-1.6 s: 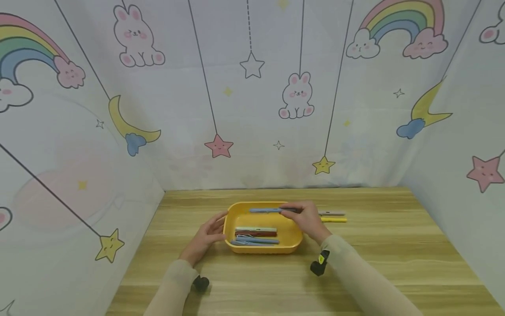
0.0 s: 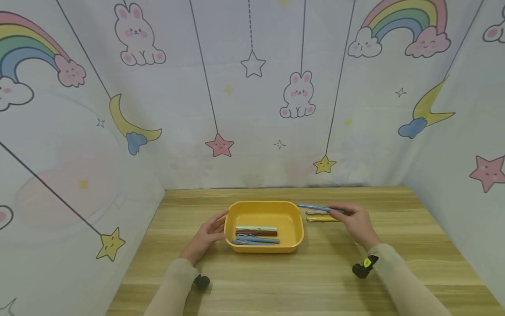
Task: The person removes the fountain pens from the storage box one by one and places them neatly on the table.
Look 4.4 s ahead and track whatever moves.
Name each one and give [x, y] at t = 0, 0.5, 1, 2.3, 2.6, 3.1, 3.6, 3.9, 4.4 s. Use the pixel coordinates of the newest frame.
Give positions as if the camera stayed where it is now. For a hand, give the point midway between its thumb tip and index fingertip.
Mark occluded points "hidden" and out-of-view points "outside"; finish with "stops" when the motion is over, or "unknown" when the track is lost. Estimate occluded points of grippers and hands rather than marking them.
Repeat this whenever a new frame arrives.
blue fountain pen: [321, 208] [329, 216] [330, 225] stops
right hand: [322, 207] [331, 215] [330, 222] [330, 226] [330, 225] [331, 225] [331, 225] [330, 220] [315, 212]

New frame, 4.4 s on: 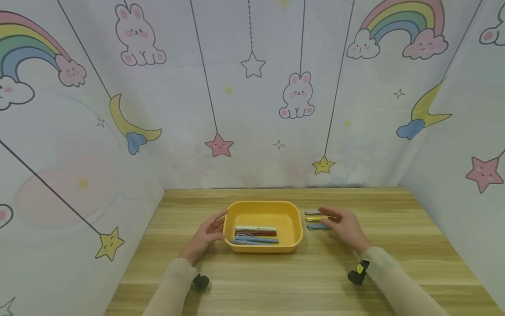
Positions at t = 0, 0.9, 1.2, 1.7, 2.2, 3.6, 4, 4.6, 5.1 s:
pale green fountain pen: [256, 228] [256, 228] [256, 228] [256, 228] [256, 228] [256, 228] [256, 228] [257, 226] [258, 216]
right hand: [314, 212] [281, 203] [272, 205] [260, 209] [258, 216] [259, 227] [259, 225] [260, 223] [261, 215]

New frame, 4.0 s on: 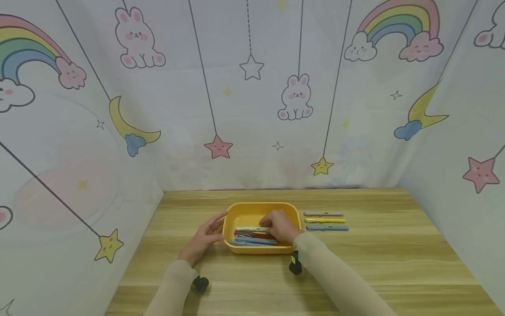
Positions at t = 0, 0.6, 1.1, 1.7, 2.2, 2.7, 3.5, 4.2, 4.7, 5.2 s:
pale green fountain pen: [255, 229] [257, 227] [257, 217] [262, 215] [271, 213] [288, 207] [309, 208] [319, 212] [326, 216] [329, 229]
right hand: [258, 226] [259, 224] [260, 215] [265, 208] [274, 207] [290, 203] [309, 207] [320, 211] [326, 216] [330, 226]

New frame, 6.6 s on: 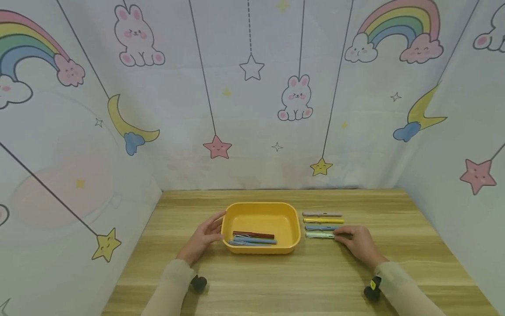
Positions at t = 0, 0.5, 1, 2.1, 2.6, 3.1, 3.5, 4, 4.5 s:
right hand: [327, 235] [328, 234] [328, 233] [322, 224] [301, 214] [281, 210] [269, 211] [259, 215] [255, 220]

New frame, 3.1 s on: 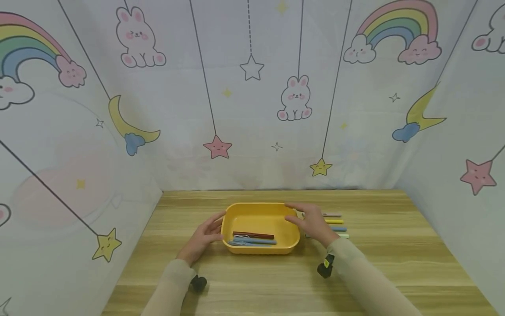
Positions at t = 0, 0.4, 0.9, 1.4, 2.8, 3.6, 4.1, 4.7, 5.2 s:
dark red fountain pen: [253, 235] [253, 235] [253, 235] [253, 235] [254, 234] [253, 233] [254, 231] [255, 226] [255, 222]
right hand: [280, 210] [268, 211] [258, 215] [255, 220] [255, 233] [255, 230] [256, 227] [256, 221] [257, 218]

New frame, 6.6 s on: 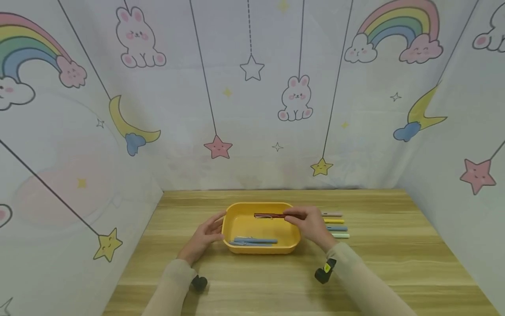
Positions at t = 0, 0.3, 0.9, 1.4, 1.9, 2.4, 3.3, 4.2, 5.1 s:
dark red fountain pen: [275, 216] [284, 214] [300, 216] [313, 216] [323, 220] [328, 228] [329, 240] [330, 244] [330, 244]
right hand: [279, 214] [288, 213] [303, 215] [315, 216] [326, 219] [331, 227] [331, 238] [332, 242] [330, 241]

